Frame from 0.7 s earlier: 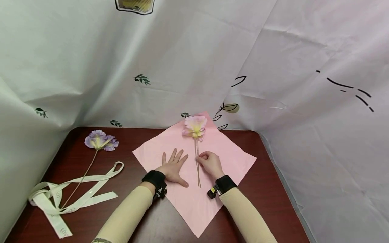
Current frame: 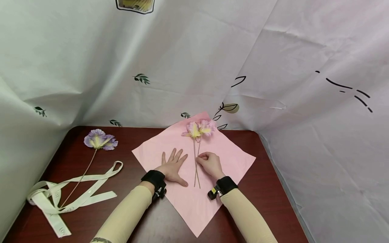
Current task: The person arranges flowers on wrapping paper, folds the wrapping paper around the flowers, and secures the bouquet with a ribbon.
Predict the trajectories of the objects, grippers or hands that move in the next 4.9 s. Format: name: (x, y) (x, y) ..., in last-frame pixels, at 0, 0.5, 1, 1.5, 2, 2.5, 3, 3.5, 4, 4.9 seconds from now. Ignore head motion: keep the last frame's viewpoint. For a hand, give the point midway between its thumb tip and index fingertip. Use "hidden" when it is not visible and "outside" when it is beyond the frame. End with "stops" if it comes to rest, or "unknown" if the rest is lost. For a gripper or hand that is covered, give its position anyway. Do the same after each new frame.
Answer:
right hand: (198, 159) (200, 158) (203, 157) (198, 158) (198, 158) (198, 156) (198, 155) (206, 153) (223, 168) (219, 171)

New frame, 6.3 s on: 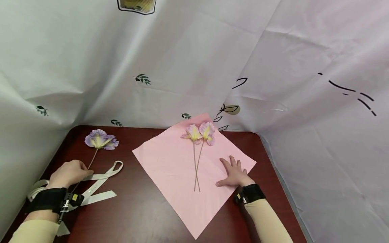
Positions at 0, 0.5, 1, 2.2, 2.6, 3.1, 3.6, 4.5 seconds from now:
purple flower with long stem: (98, 147) (98, 147) (98, 147) (94, 133) (112, 128) (151, 132) (173, 133) (182, 136)
left hand: (86, 176) (85, 178) (83, 174) (91, 157) (115, 157) (156, 160) (176, 157) (192, 157)

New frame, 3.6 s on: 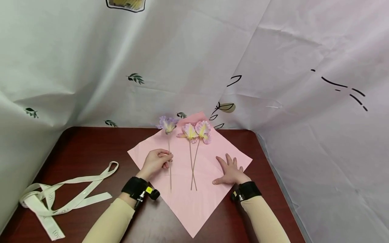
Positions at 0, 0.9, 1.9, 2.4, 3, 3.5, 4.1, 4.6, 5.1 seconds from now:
purple flower with long stem: (168, 132) (179, 135) (180, 136) (178, 138) (175, 143) stops
left hand: (172, 156) (188, 156) (190, 158) (185, 159) (179, 176) (173, 197) (173, 193) stops

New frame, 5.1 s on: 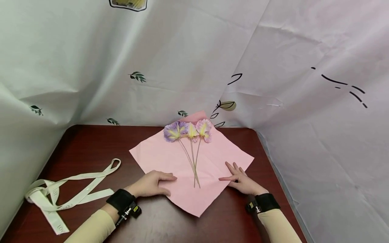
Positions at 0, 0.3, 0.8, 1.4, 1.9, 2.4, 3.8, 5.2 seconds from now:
left hand: (174, 189) (168, 184) (168, 183) (166, 184) (160, 188) (159, 184) (189, 187) (197, 188)
right hand: (225, 184) (225, 183) (226, 185) (234, 192) (235, 196) (233, 191) (230, 184) (201, 180)

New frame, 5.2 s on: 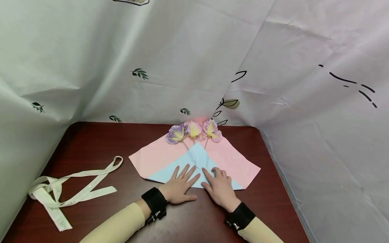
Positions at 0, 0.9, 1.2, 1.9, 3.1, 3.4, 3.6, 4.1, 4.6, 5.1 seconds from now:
right hand: (203, 178) (217, 182) (225, 182) (226, 178) unknown

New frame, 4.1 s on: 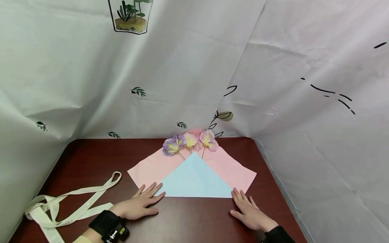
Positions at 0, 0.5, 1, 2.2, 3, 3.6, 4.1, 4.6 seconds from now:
pink and blue wrapping paper: (193, 170) (193, 170) (193, 170) (194, 170) (195, 169) (196, 168) (199, 168) (202, 168)
left hand: (161, 205) (160, 204) (156, 194) (146, 180) (171, 180) (179, 181) stops
right hand: (233, 204) (232, 204) (233, 203) (205, 199) (203, 196) (194, 186) stops

